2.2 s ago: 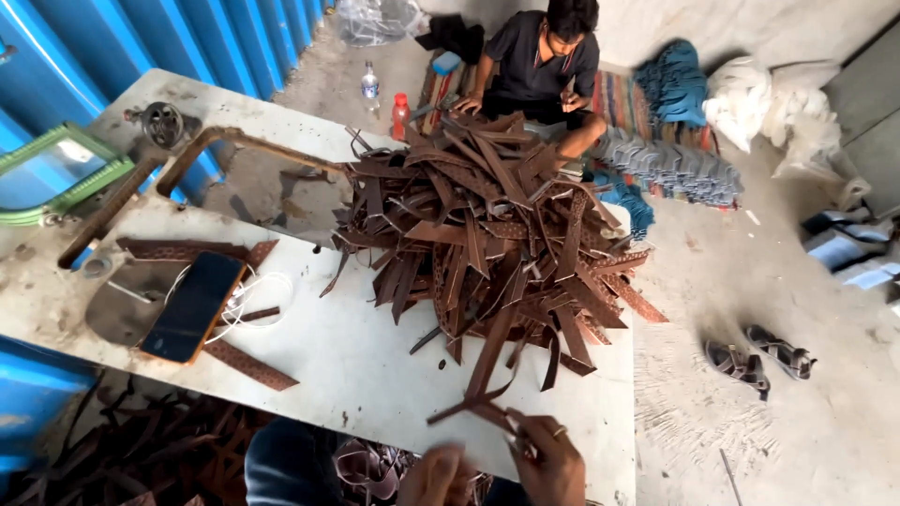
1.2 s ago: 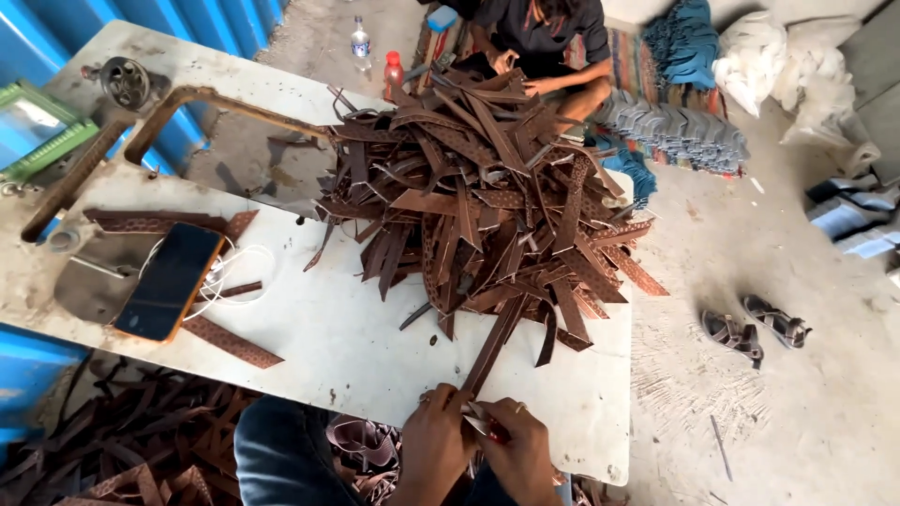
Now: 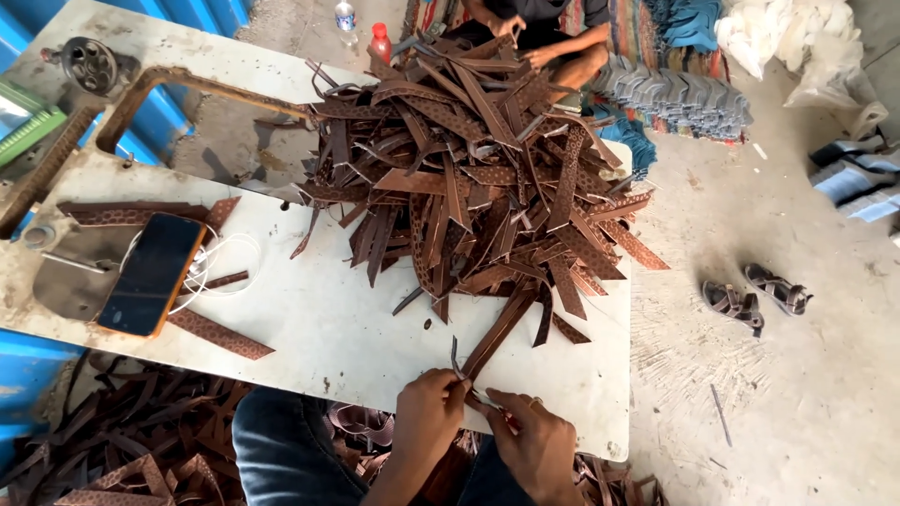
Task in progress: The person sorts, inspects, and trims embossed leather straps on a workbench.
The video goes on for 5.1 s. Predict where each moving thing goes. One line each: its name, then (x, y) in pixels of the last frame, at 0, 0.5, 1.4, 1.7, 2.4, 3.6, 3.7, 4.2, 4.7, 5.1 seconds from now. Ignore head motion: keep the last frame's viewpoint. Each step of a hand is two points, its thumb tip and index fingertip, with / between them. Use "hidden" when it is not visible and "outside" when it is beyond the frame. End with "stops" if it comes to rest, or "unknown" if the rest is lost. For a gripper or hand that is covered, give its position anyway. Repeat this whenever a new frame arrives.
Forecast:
small red-handled thread snips: (495, 408) (490, 399) (482, 397) (475, 394) (488, 401) (473, 387) (487, 393) (470, 387) stops
brown V-shaped leather strap: (470, 375) (469, 375) (463, 374) (464, 373) (471, 354) (466, 363) (464, 370) stops
left hand: (467, 382)/(463, 387) (459, 383)/(458, 385) (458, 390)/(454, 383) (460, 391)/(453, 392) (460, 380)/(459, 363) (448, 394)/(456, 384) (447, 385)/(450, 385) (450, 381)/(445, 378) (454, 383)/(447, 383) (438, 383)/(440, 377)
right hand: (487, 407)/(493, 389) (486, 403)/(487, 389) (482, 402)/(483, 387) (479, 399)/(479, 389) (477, 398)/(473, 383) (490, 393)/(491, 378) (488, 403)/(491, 379) (473, 393)/(471, 373) (470, 389)/(471, 375) (478, 397)/(474, 381)

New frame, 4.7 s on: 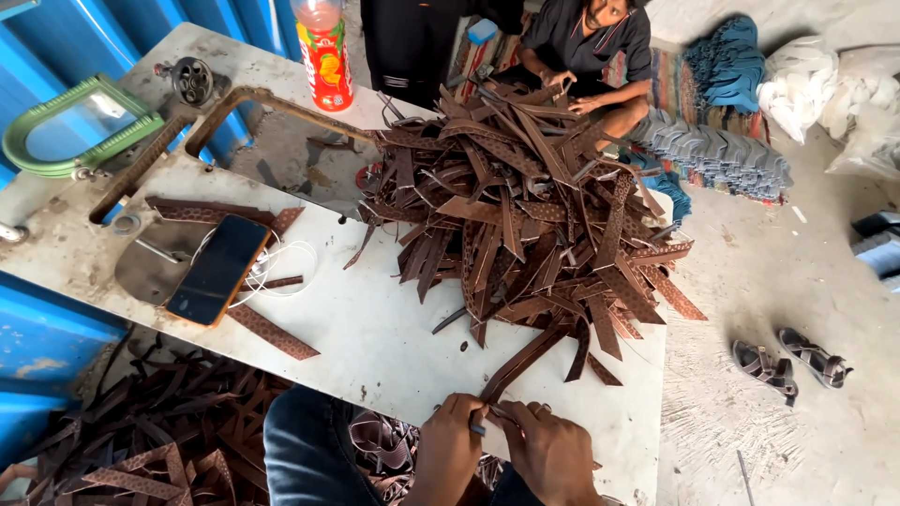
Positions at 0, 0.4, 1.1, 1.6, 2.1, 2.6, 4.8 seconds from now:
brown V-shaped leather strap: (489, 396) (489, 403) (488, 402) (490, 400) (484, 404) (491, 405) (156, 482)
left hand: (483, 413)/(476, 412) (468, 411)/(470, 405) (470, 414)/(469, 406) (467, 407)/(468, 402) stops
right hand: (501, 420)/(503, 407) (508, 430)/(505, 413) (502, 429)/(506, 417) (503, 427)/(505, 409) (503, 420)/(510, 409) (499, 429)/(505, 410) (550, 445)/(535, 425)

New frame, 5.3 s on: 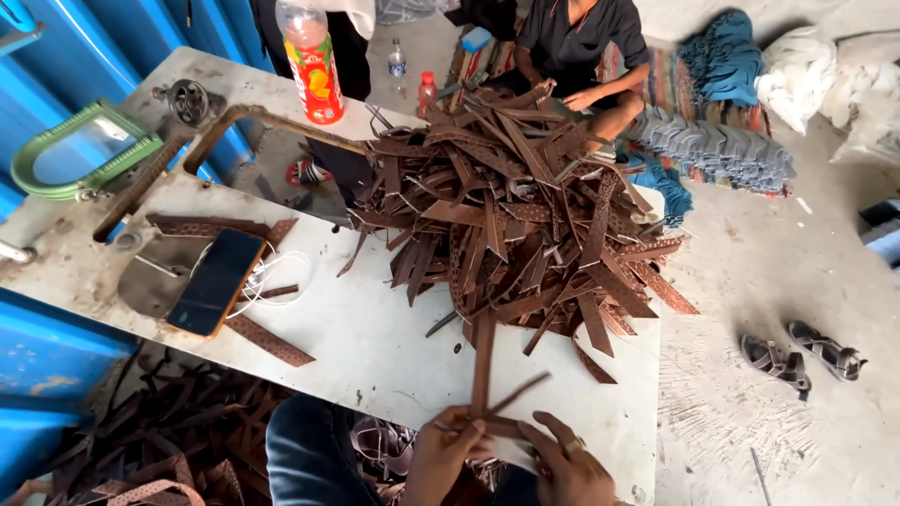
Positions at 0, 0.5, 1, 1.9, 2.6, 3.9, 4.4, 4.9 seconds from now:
small red-handled thread snips: hidden hidden (502, 416) (520, 448) (526, 439) (498, 427) (497, 424) (490, 422)
right hand: (548, 468)/(523, 425) (536, 461)/(516, 435) (492, 415)/(502, 406) (531, 457)/(525, 434) (517, 443)/(511, 412) (504, 439)/(499, 416) (506, 436)/(502, 420) (505, 430)/(499, 420)

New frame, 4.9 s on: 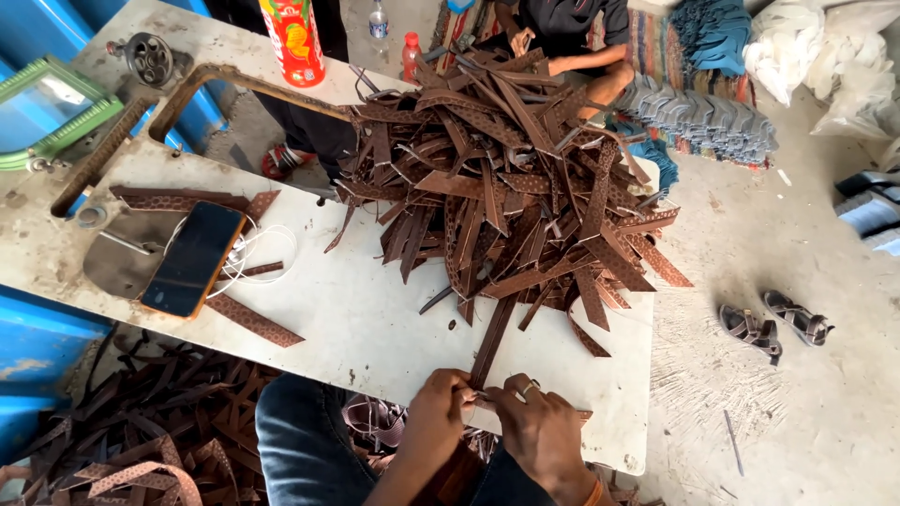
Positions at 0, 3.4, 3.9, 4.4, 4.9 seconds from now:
small red-handled thread snips: (482, 396) hidden (476, 425) (472, 405) (468, 399)
brown V-shaped leather strap: (477, 381) (452, 371) (460, 398) (461, 388) (462, 387)
left hand: (461, 390)/(462, 383) (438, 411)/(445, 405) (448, 407)/(449, 406) (451, 399)/(451, 395) (450, 392)/(450, 396)

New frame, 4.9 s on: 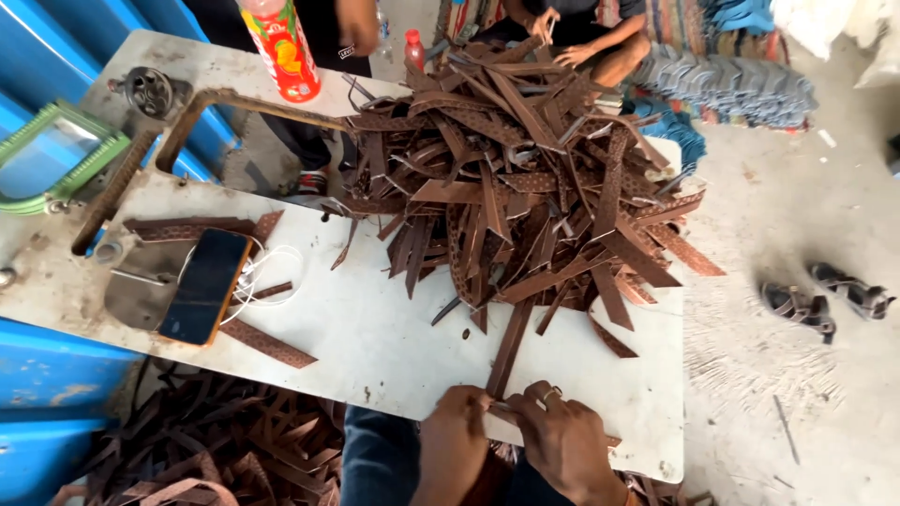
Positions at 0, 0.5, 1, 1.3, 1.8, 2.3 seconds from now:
brown V-shaped leather strap: (495, 395) (489, 395) (481, 393) stops
left hand: (483, 401)/(483, 405) (471, 400)/(476, 399) (466, 403)/(464, 399) (463, 407)/(464, 404) (454, 403)/(455, 405) (453, 407)/(454, 404)
right hand: (518, 417)/(511, 399) (511, 419)/(503, 400) (505, 419)/(500, 400) (497, 413)/(492, 400) stops

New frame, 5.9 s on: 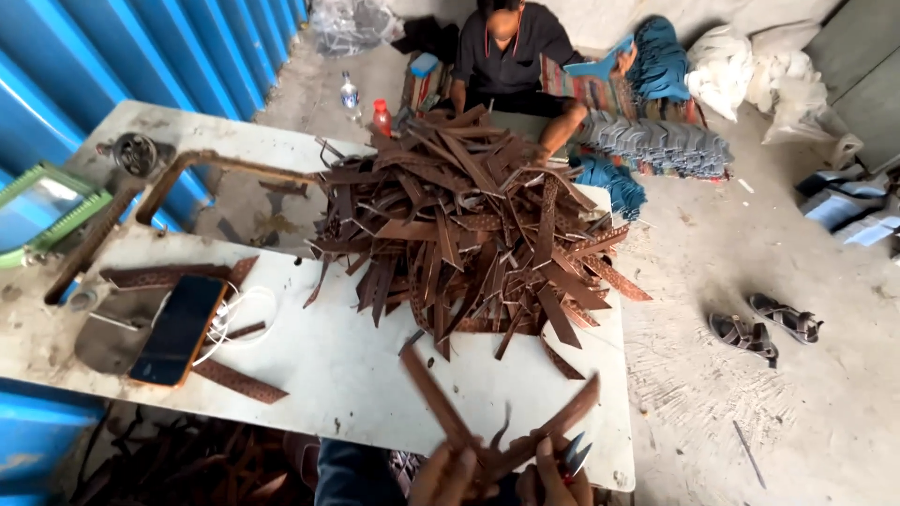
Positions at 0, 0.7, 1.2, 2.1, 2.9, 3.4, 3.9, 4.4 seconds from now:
small red-handled thread snips: (574, 458) (529, 455) (493, 452) (487, 451) (483, 446) (475, 442) stops
brown V-shaped leather strap: (492, 458) (472, 429) (470, 423) (467, 425) stops
left hand: (465, 447)/(477, 442) (462, 404)/(460, 382) (473, 455)/(466, 431) (465, 437)/(460, 440) (463, 440)/(458, 440) (453, 432)/(454, 435) stops
right hand: (545, 442)/(535, 440) (526, 467)/(527, 464) (493, 443)/(486, 425) (497, 454)/(490, 434) (493, 454)/(484, 431) (491, 450)/(483, 432) (487, 450)/(481, 430) (484, 448)/(481, 433)

